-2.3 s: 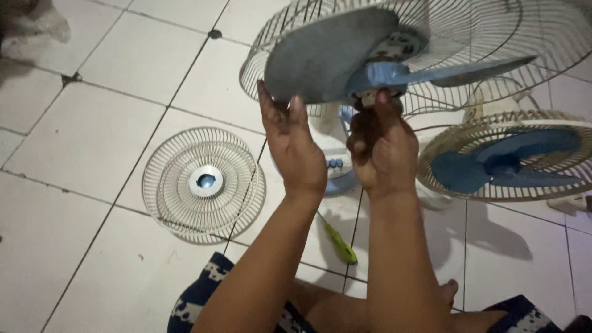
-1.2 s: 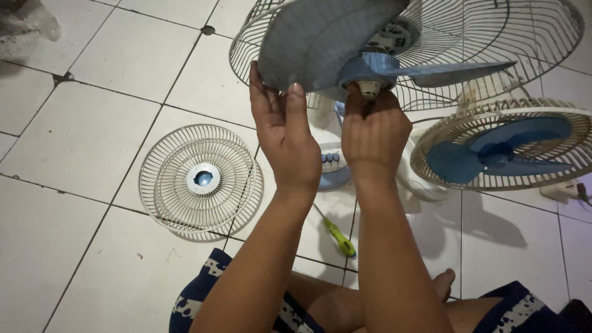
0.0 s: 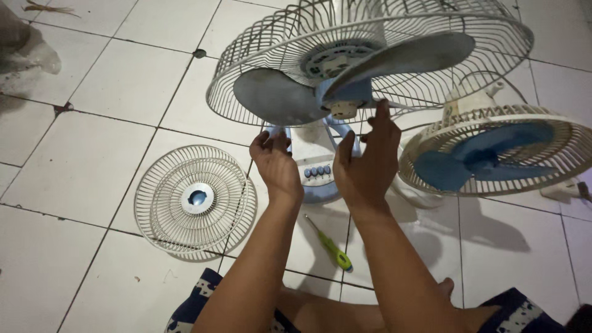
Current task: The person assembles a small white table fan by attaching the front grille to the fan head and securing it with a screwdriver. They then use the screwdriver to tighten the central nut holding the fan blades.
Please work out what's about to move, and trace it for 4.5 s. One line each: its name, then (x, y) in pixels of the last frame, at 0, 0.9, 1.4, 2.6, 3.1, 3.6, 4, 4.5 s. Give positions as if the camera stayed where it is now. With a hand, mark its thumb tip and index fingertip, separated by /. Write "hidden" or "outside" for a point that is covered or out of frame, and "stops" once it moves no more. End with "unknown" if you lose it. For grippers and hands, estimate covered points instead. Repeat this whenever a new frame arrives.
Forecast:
white round fan grille with blue center: (195, 201) (195, 201) (195, 201) (195, 201) (195, 201) (197, 209) (280, 254) (460, 265)
large blue and white fan with gray blades: (340, 100) (340, 100) (340, 100) (335, 104) (331, 104) (341, 108) (359, 145) (359, 145)
left hand: (280, 134)/(268, 131) (252, 141)/(266, 129) (267, 141)/(279, 130) (329, 193)/(308, 166) (292, 183)/(274, 160) (252, 189)/(247, 191) (302, 219)/(295, 213) (425, 266)/(424, 242)
right hand: (351, 136)/(387, 101) (320, 164)/(328, 165) (330, 165)/(339, 153) (335, 186)/(350, 165) (323, 198)/(332, 175) (315, 223)/(319, 203) (345, 246)/(348, 222) (513, 232)/(488, 206)

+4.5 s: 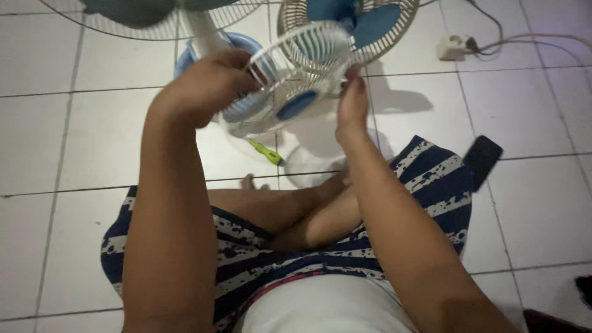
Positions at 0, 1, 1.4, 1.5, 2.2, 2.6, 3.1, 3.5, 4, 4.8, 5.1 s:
white round fan grille with blue center: (289, 81) (337, 50) (346, 52) (347, 52) (340, 47) (337, 60) (320, 93) (340, 83) (350, 78) (348, 73) (362, 74)
left hand: (253, 83)/(261, 72) (306, 99)/(257, 40) (329, 94)/(262, 44) (328, 91)/(262, 46) (262, 58)/(270, 60) (265, 64)/(270, 62) (252, 68)/(281, 78) (275, 87)/(290, 76) (263, 64)/(288, 74) (269, 79)/(279, 84) (268, 82)/(258, 76)
right hand: (361, 68)/(351, 61) (415, 56)/(406, 50) (429, 63)/(420, 62) (430, 59)/(415, 58) (433, 41)/(407, 50) (427, 39)/(405, 45) (395, 76)/(394, 88) (417, 89)/(412, 95) (456, 49)/(432, 52) (430, 56)/(423, 52) (443, 33)/(438, 38)

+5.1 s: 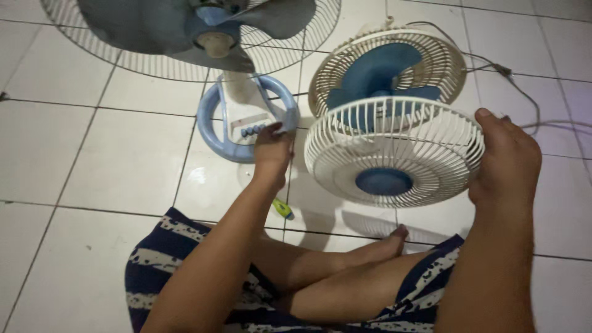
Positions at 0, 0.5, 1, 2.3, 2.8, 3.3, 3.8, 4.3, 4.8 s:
white round fan grille with blue center: (392, 154) (348, 144) (319, 133) (356, 156) (333, 165) (334, 163) (343, 144) (327, 127) (321, 108)
large blue and white fan with gray blades: (224, 54) (231, 46) (223, 31) (213, 34) (209, 20) (204, 36) stops
left hand: (292, 132)/(283, 123) (259, 79)/(223, 74) (241, 56)/(221, 54) (262, 137)/(219, 122) (260, 125)/(228, 101) (253, 82)/(276, 91) (288, 152)/(281, 119) (276, 138)/(256, 105) (276, 132)/(238, 82)
right hand: (485, 119)/(478, 121) (421, 114)/(405, 116) (389, 98)/(378, 100) (409, 119)/(401, 118) (391, 121)/(383, 126) (392, 119)/(384, 125) (436, 122)/(418, 128) (373, 149)/(408, 123) (359, 144)/(410, 115)

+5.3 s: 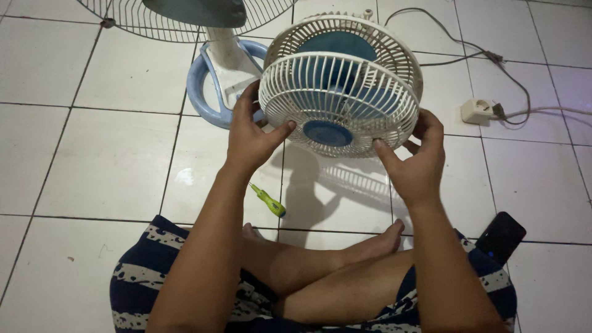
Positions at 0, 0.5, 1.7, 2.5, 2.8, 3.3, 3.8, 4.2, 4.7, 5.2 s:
white round fan grille with blue center: (339, 105) (314, 172) (322, 163) (352, 151) (334, 144) (335, 148) (336, 150) (338, 143) (344, 122) (342, 133)
left hand: (293, 127)/(259, 82) (275, 157)/(264, 120) (267, 162)/(260, 126) (329, 172)/(318, 128) (331, 175)/(320, 143) (323, 185)/(313, 153) (321, 188)/(309, 154) (318, 162)/(302, 119) (324, 145)/(299, 80) (321, 152)/(296, 95)
right hand: (375, 142)/(418, 109) (354, 223)/(361, 206) (366, 207)/(379, 189) (386, 183)/(404, 154) (340, 178)/(352, 155) (337, 192)/(346, 171) (338, 196)/(344, 170) (358, 171)/(368, 137) (368, 156)/(384, 114) (365, 163)/(376, 124)

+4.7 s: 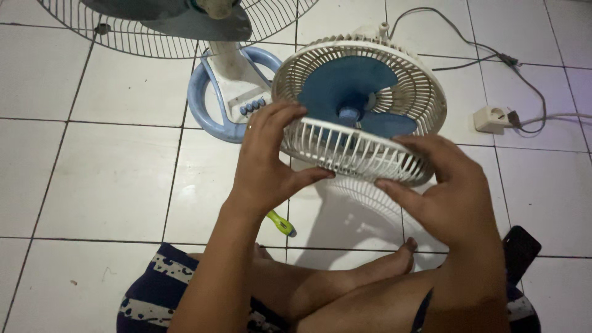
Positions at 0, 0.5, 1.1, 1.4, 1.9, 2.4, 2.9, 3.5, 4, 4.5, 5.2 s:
white round fan grille with blue center: (353, 152) (351, 163) (351, 163) (353, 159) (352, 129) (358, 117) (358, 111) (354, 110) (355, 111) (359, 109) (357, 106)
left hand: (330, 176)/(303, 109) (327, 183)/(299, 124) (328, 185)/(299, 124) (329, 181)/(302, 117) (329, 155)/(282, 82) (337, 139)/(288, 67) (339, 133)/(289, 63) (338, 130)/(269, 67) (338, 134)/(264, 67) (339, 133)/(266, 69) (335, 130)/(267, 67)
right hand: (380, 189)/(397, 142) (377, 196)/(388, 152) (374, 197)/(386, 154) (376, 192)/(389, 147) (382, 159)/(409, 104) (390, 135)/(421, 81) (393, 120)/(422, 73) (393, 118)/(416, 79) (399, 116)/(423, 79) (397, 123)/(425, 85) (389, 125)/(433, 80)

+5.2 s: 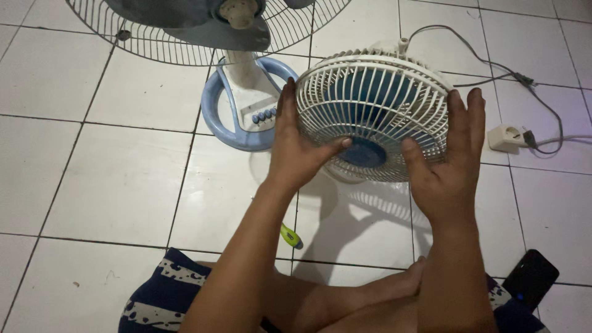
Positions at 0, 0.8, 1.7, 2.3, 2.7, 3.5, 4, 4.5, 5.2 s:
white round fan grille with blue center: (374, 121) (350, 176) (337, 195) (280, 219) (257, 195) (300, 198) (320, 189) (316, 198) (290, 170)
lime green screwdriver: (290, 237) (290, 237) (290, 237) (302, 233) (309, 231) (368, 161) (363, 152) (354, 160) (316, 112)
left hand: (350, 143)/(285, 79) (255, 121)/(279, 121) (286, 160)/(280, 126) (229, 128)/(227, 161) (225, 137)/(210, 164) (305, 141)/(310, 126) (310, 122)/(305, 131) (290, 123)/(298, 131) (272, 111)/(271, 117)
right hand: (405, 142)/(453, 99) (380, 199)/(404, 160) (413, 216)/(406, 183) (292, 229)/(289, 228) (310, 233)/(311, 235) (415, 170)/(397, 157) (407, 168)/(388, 157) (375, 177)/(373, 161) (331, 129)/(349, 110)

